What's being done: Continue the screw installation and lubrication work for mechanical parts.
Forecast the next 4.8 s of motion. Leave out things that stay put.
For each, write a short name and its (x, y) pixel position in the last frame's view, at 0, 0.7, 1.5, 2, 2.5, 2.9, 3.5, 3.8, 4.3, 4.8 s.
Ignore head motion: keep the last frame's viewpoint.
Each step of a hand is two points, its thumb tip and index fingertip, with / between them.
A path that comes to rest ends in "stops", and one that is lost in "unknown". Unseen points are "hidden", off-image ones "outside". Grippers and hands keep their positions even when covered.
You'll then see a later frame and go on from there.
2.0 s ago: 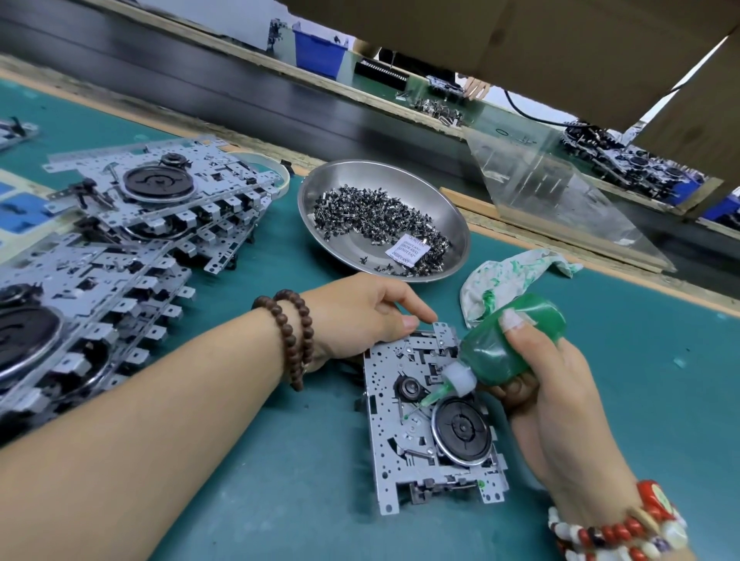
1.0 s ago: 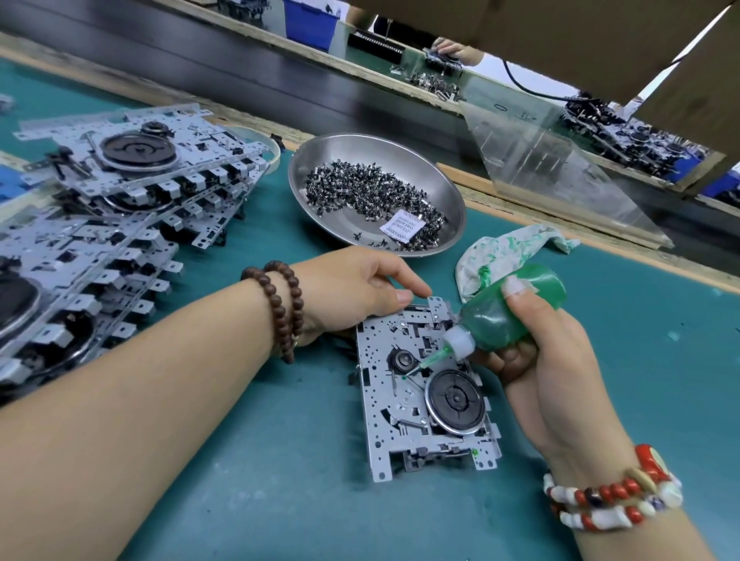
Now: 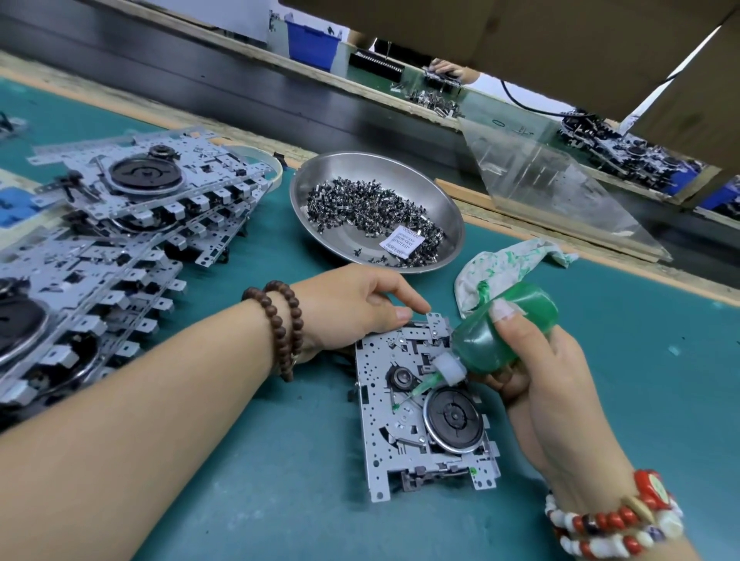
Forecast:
green squeeze bottle: (499, 332) (512, 324) (524, 296) (521, 304) (518, 313) stops
metal cassette mechanism with black flywheel: (423, 407) (423, 408) (409, 347) (459, 281) (603, 196) (582, 193) (546, 193) (536, 188) (513, 153) (513, 153)
left hand: (413, 314)/(429, 317) (412, 313)/(427, 317) (402, 278)/(427, 276) (484, 169)/(505, 148) (610, 69)/(591, 68) (553, 191)/(539, 190) (513, 191)/(523, 190) (510, 189)/(516, 191) (509, 146)/(488, 119) (372, 34)/(405, 52)
right hand: (490, 314)/(469, 318) (501, 305)/(478, 318) (485, 323)/(482, 294) (551, 343)/(566, 290) (737, 227)/(689, 227) (617, 218)/(597, 215) (571, 208)/(568, 214) (555, 202)/(547, 203) (551, 174)/(548, 169) (538, 35)/(553, 97)

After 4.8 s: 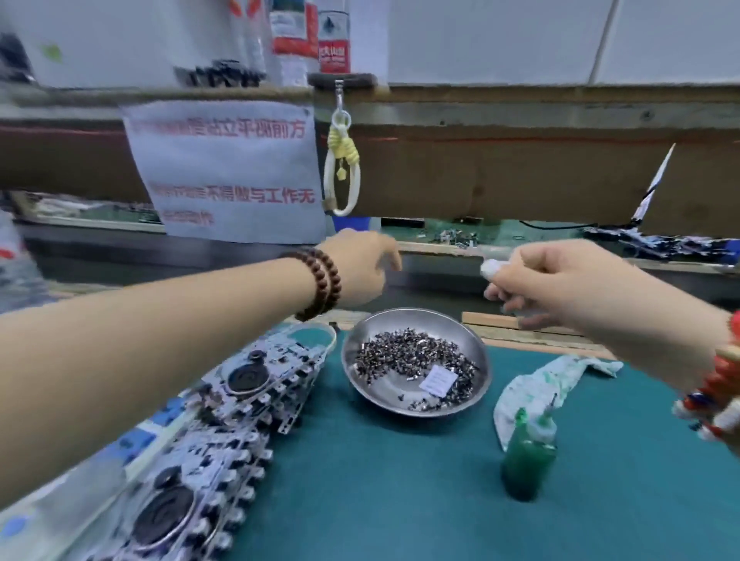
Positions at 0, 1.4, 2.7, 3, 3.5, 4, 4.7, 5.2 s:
metal cassette mechanism with black flywheel: (185, 492) (249, 482) outside outside (367, 539) (364, 531) (351, 540) (347, 542)
left hand: (378, 261)/(404, 260) (362, 492)/(343, 355) (417, 433)/(428, 394) (429, 421)/(444, 420) (439, 445)/(457, 438) (440, 453)/(452, 452) (440, 450)/(436, 457) (433, 447)/(437, 456)
right hand: (470, 265)/(493, 296) (415, 389)/(411, 392) (452, 463)/(451, 454) (445, 457)/(443, 455) (439, 458)/(437, 452) (447, 453)/(453, 442) (433, 460)/(433, 459) (432, 467)/(431, 473)

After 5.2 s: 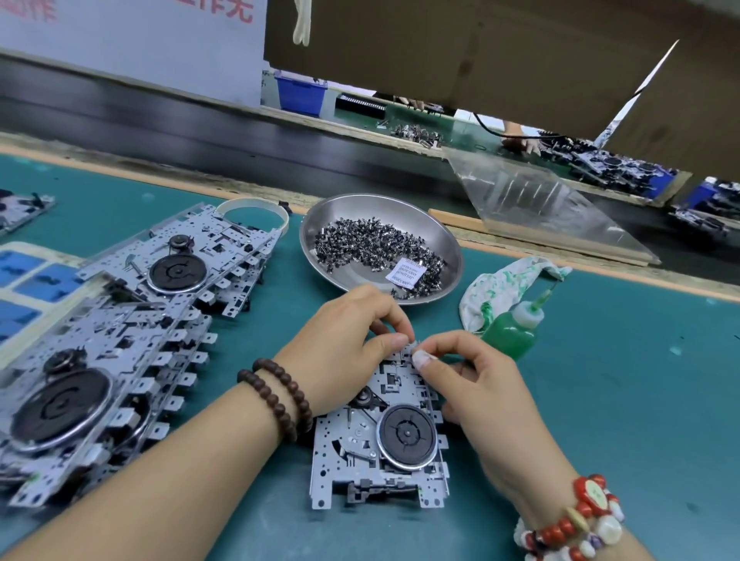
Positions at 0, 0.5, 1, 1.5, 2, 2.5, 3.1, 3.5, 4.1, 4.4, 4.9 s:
green squeeze bottle: (512, 332) (512, 332) (512, 332) (512, 332) (512, 332) (512, 332) (512, 332) (512, 332) (512, 332) (508, 343) (560, 327)
metal cassette mechanism with black flywheel: (379, 427) (379, 428) (379, 426) (378, 425) (380, 425) (383, 425) (383, 426) (385, 425) (383, 424) (384, 427) (430, 419)
left hand: (408, 333)/(416, 340) (412, 339)/(411, 346) (410, 349)/(410, 354) (411, 350)/(411, 355) (413, 350)/(414, 355) (411, 349)/(411, 354) (410, 349)/(410, 354) (404, 353)/(431, 360) (387, 328)/(407, 320) (394, 339)/(392, 346) (422, 344)/(422, 359)
right hand: (406, 352)/(410, 357) (409, 355)/(419, 366) (406, 353)/(413, 361) (411, 363)/(412, 361) (413, 364)/(408, 346) (413, 364)/(405, 352) (411, 364)/(404, 351) (412, 360)/(410, 343) (463, 375)/(468, 363) (488, 354)/(525, 315) (563, 326)/(558, 312)

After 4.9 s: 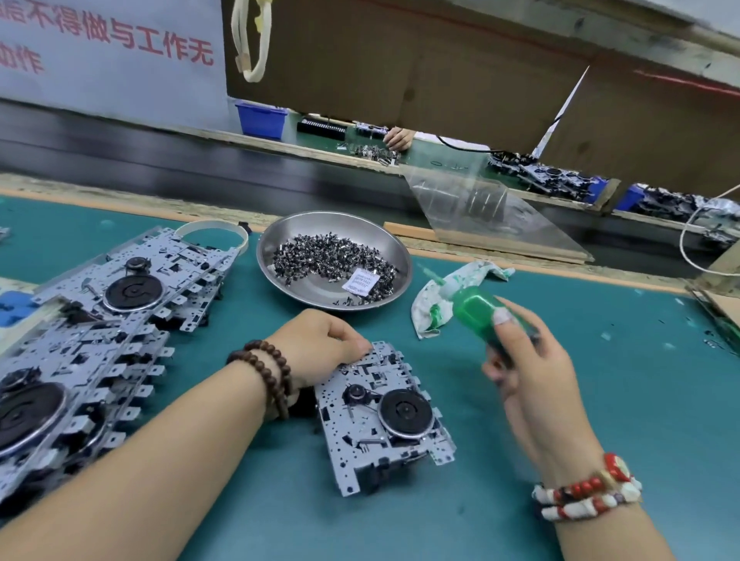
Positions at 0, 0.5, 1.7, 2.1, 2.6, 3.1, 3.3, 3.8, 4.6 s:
green squeeze bottle: (486, 318) (498, 318) (484, 331) (484, 332) (485, 332) (483, 333) (484, 332) (468, 338) (441, 350)
left hand: (373, 344)/(373, 358) (373, 339)/(374, 355) (375, 346)/(375, 364) (375, 348)/(376, 365) (374, 348)/(375, 365) (374, 348)/(375, 365) (374, 348)/(374, 366) (382, 332)/(385, 345) (384, 332)/(384, 345)
right hand: (489, 317)/(486, 305) (510, 307)/(481, 297) (478, 326)/(474, 324) (476, 325)/(473, 323) (476, 325)/(476, 328) (475, 324)/(472, 324) (476, 322)/(474, 321) (469, 331)/(466, 336) (421, 354)/(438, 352)

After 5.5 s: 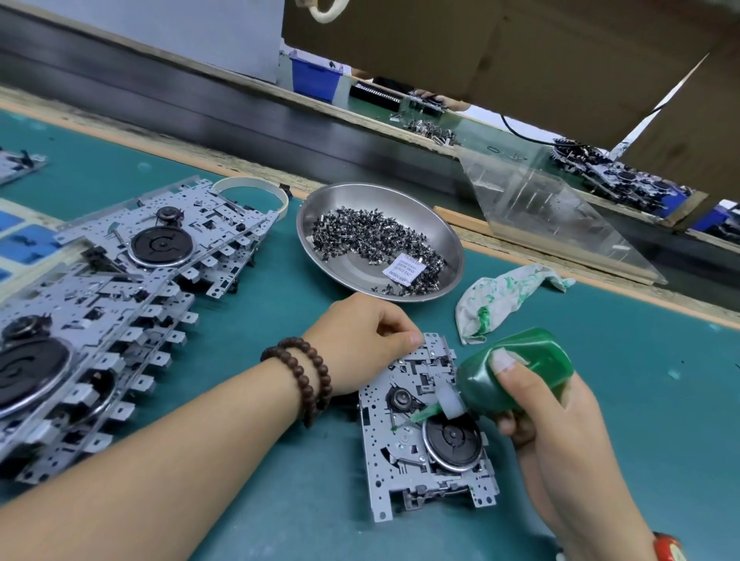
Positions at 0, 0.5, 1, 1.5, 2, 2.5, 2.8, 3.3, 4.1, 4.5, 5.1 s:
green squeeze bottle: (509, 374) (507, 374) (512, 375) (525, 368) (540, 356) (508, 366) (516, 355) stops
metal cassette mechanism with black flywheel: (424, 426) (425, 425) (424, 425) (422, 425) (410, 420) (409, 417) (391, 415) (379, 437) (699, 169) (552, 215) (538, 202)
left hand: (428, 333)/(427, 347) (429, 332)/(427, 345) (428, 332)/(426, 345) (427, 331)/(427, 345) (365, 331)/(350, 317) (383, 397)/(357, 337) (358, 381)/(349, 320) (372, 375)/(370, 300) (658, 72)/(649, 19) (538, 212)/(515, 214) (509, 173)/(487, 162)
right hand: (493, 363)/(488, 362) (494, 364)/(487, 361) (496, 366)/(490, 363) (514, 361)/(500, 354) (547, 340)/(518, 342) (462, 380)/(493, 348) (510, 434)/(544, 396) (423, 446)/(406, 436) outside (587, 233)/(586, 231) (564, 197)/(556, 209)

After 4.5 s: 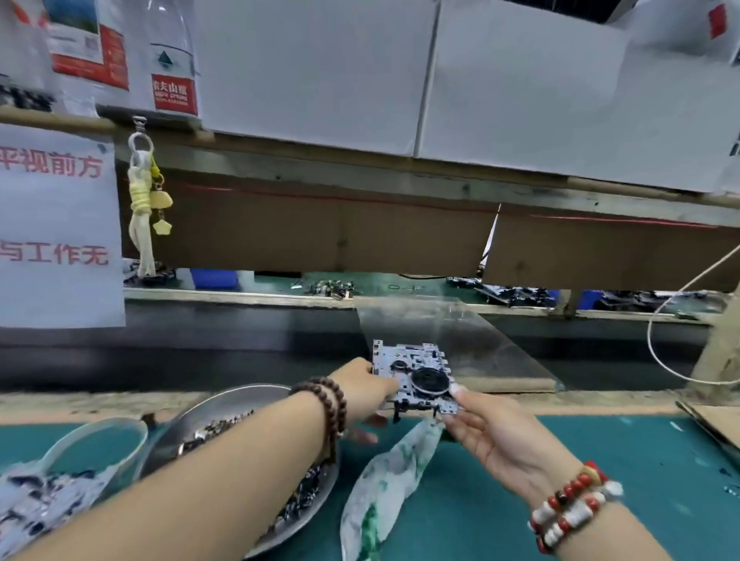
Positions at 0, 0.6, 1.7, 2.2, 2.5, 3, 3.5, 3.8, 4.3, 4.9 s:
metal cassette mechanism with black flywheel: (414, 375) (421, 343) (383, 344) (383, 344) (383, 344) (383, 344) (383, 344) (383, 344) hidden hidden
metal cassette mechanism with black flywheel: (40, 503) hidden (69, 514) (105, 499) (106, 506) (113, 459) (68, 431) (75, 430) outside outside
left hand: (397, 379)/(384, 380) (383, 329)/(365, 320) (22, 540)/(41, 454) outside/(56, 444) outside/(51, 432) (70, 469)/(54, 380) (6, 398)/(4, 428) (16, 409)/(36, 396) outside outside
right hand: (442, 391)/(437, 393) (438, 337)/(440, 345) (97, 482)/(89, 509) (184, 485)/(175, 498) (180, 499)/(168, 494) (196, 486)/(171, 501) (188, 488)/(176, 501) (213, 477)/(201, 478) (231, 489)/(225, 525) outside

